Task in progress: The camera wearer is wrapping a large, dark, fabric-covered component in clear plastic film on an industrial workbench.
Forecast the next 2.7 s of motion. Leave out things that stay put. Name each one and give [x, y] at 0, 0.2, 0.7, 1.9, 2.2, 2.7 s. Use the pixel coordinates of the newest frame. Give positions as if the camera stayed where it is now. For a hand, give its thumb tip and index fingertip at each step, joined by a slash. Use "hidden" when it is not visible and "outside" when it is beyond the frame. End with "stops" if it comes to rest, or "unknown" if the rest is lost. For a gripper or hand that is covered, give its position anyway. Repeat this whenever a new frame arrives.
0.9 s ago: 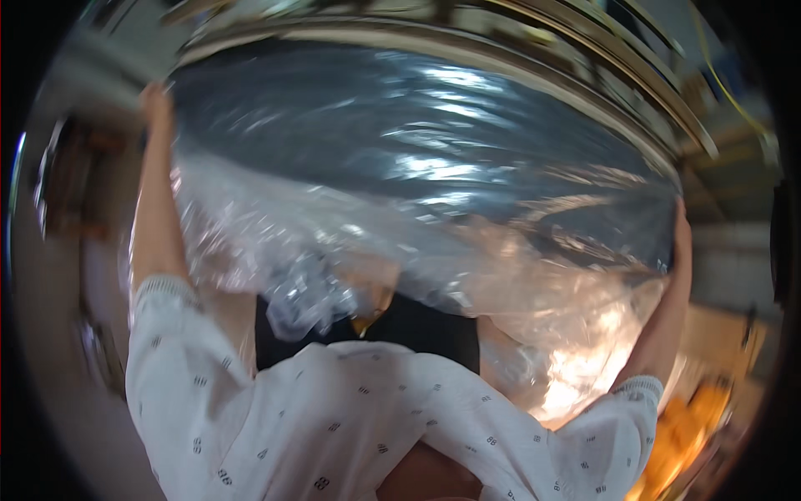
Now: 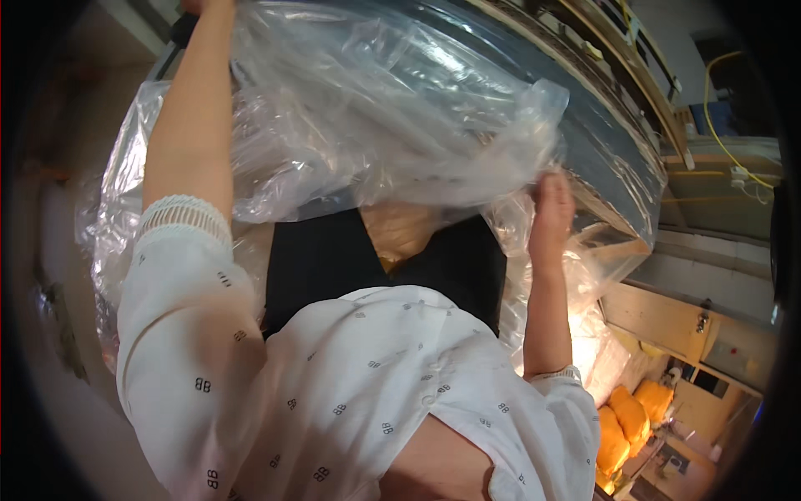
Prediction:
clear plastic film: [376, 132] [416, 141] [421, 152] [483, 168] [419, 161] [484, 169]
left hand: outside outside outside [174, 6]/[168, 6] [173, 7]/[168, 7] [163, 12]/[157, 11]
right hand: [540, 189]/[529, 178] [651, 221]/[644, 203] [505, 273]/[502, 253] [630, 226]/[633, 216] [645, 200]/[666, 198] [647, 160]/[648, 162]

